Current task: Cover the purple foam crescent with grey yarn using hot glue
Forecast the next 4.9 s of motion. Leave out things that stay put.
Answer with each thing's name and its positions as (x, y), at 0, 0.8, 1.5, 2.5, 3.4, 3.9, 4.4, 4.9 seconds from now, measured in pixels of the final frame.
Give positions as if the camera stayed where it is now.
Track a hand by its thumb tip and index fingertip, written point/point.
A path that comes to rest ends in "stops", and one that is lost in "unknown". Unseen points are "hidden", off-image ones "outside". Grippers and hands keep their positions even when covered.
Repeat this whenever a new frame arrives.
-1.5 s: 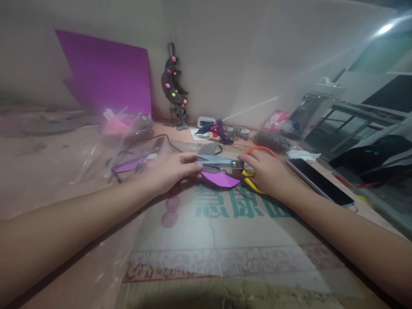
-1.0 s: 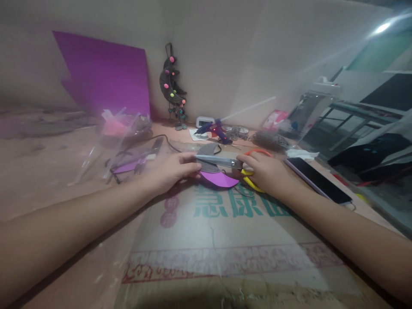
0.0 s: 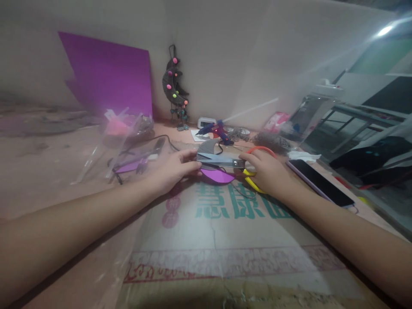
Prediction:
scissors with red and yellow handles: (240, 164) (240, 164) (246, 161) (240, 164) (240, 163) (246, 162) (252, 157) (249, 161)
left hand: (203, 166)/(206, 155) (203, 166)/(207, 153) (202, 165)/(207, 153) (199, 158)/(202, 151) (199, 158)/(203, 152) (198, 158)/(201, 152) (202, 162)/(206, 152) (202, 167)/(206, 159)
right hand: (238, 173)/(240, 161) (242, 170)/(240, 162) (242, 169)/(239, 155) (241, 171)/(241, 162) (243, 171)/(242, 161) (245, 169)/(245, 159) (246, 164)/(247, 151) (246, 168)/(243, 153)

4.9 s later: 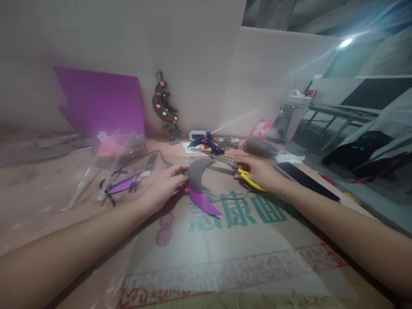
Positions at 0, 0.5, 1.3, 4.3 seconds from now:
purple foam crescent partly wrapped in grey yarn: (196, 184) (193, 189) (213, 180) (199, 176)
left hand: (192, 180)/(196, 171) (190, 180)/(187, 178) (204, 195)/(205, 183) (199, 173)/(191, 188)
right hand: (236, 175)/(232, 161) (244, 167)/(238, 164) (222, 183)/(226, 192) (265, 158)/(262, 158)

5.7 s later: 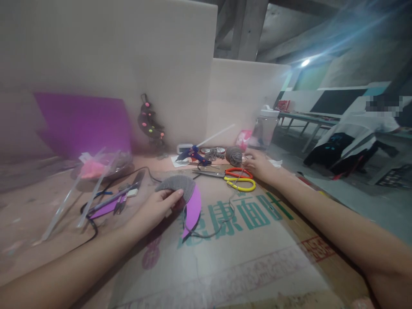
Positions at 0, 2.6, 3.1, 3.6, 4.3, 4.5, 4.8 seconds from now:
left hand: (185, 189)/(179, 206) (185, 190)/(179, 206) (185, 189)/(180, 205) (184, 189)/(180, 204) (184, 189)/(184, 201) stops

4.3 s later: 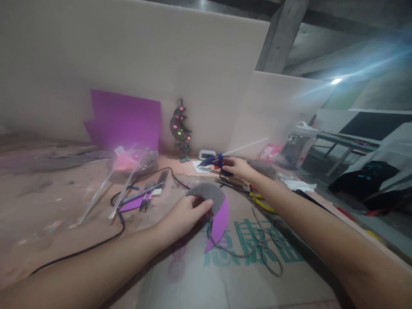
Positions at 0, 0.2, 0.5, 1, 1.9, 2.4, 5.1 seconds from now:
purple foam crescent partly wrapped in grey yarn: (216, 201) (217, 201) (217, 201) (216, 199) (213, 196) (208, 192) (209, 195)
blue hot glue gun: (214, 161) (215, 162) (219, 161) (243, 161) (258, 201) (251, 202) hidden
left hand: (213, 200)/(211, 212) (214, 201)/(212, 212) (214, 202)/(212, 213) (213, 200)/(209, 212) (210, 196)/(204, 205) (207, 192)/(202, 203) (207, 195)/(201, 210)
right hand: (223, 168)/(221, 163) (215, 173)/(218, 165) (218, 168)/(218, 165) (236, 167)/(233, 167) (248, 207)/(240, 205) (244, 208)/(243, 211) unknown

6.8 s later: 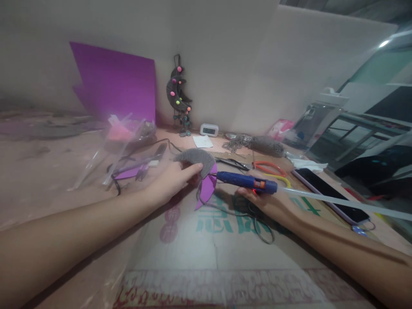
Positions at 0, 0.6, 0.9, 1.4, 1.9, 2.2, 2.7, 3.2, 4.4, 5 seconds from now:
blue hot glue gun: (246, 182) (248, 179) (249, 177) (251, 175) (252, 173) (254, 169) (245, 142) (218, 139) stops
loose grey yarn strand: (254, 222) (254, 222) (254, 222) (254, 222) (254, 222) (254, 222) (254, 222) (254, 222) (231, 175) (237, 166)
right hand: (237, 187)/(247, 189) (240, 183)/(249, 188) (242, 182)/(252, 186) (243, 180)/(249, 185) (244, 176)/(255, 182) (246, 172)/(253, 180) (240, 147)/(240, 149) (217, 141)/(219, 144) (234, 173)/(233, 176) (241, 166)/(241, 168)

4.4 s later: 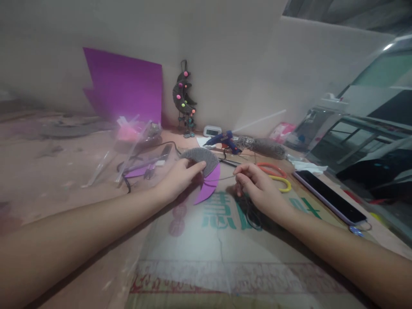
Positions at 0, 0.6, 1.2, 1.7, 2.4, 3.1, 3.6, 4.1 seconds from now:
purple foam crescent partly wrapped in grey yarn: (210, 167) (211, 168) (213, 170) (215, 177) (219, 182) (220, 182) stops
loose grey yarn strand: (234, 175) (240, 167) (224, 186) (226, 182) (229, 177) stops
left hand: (206, 163)/(202, 173) (208, 165)/(204, 173) (210, 165)/(203, 177) (214, 171)/(206, 185) (216, 177)/(207, 189) (216, 179)/(209, 190) (220, 181)/(209, 192) (222, 194)/(210, 195)
right hand: (238, 174)/(236, 176) (244, 167)/(243, 169) (226, 188)/(223, 189) (230, 179)/(230, 183) (233, 177)/(231, 180) (232, 178)/(230, 179) (231, 179)/(233, 188) (232, 178)/(234, 186)

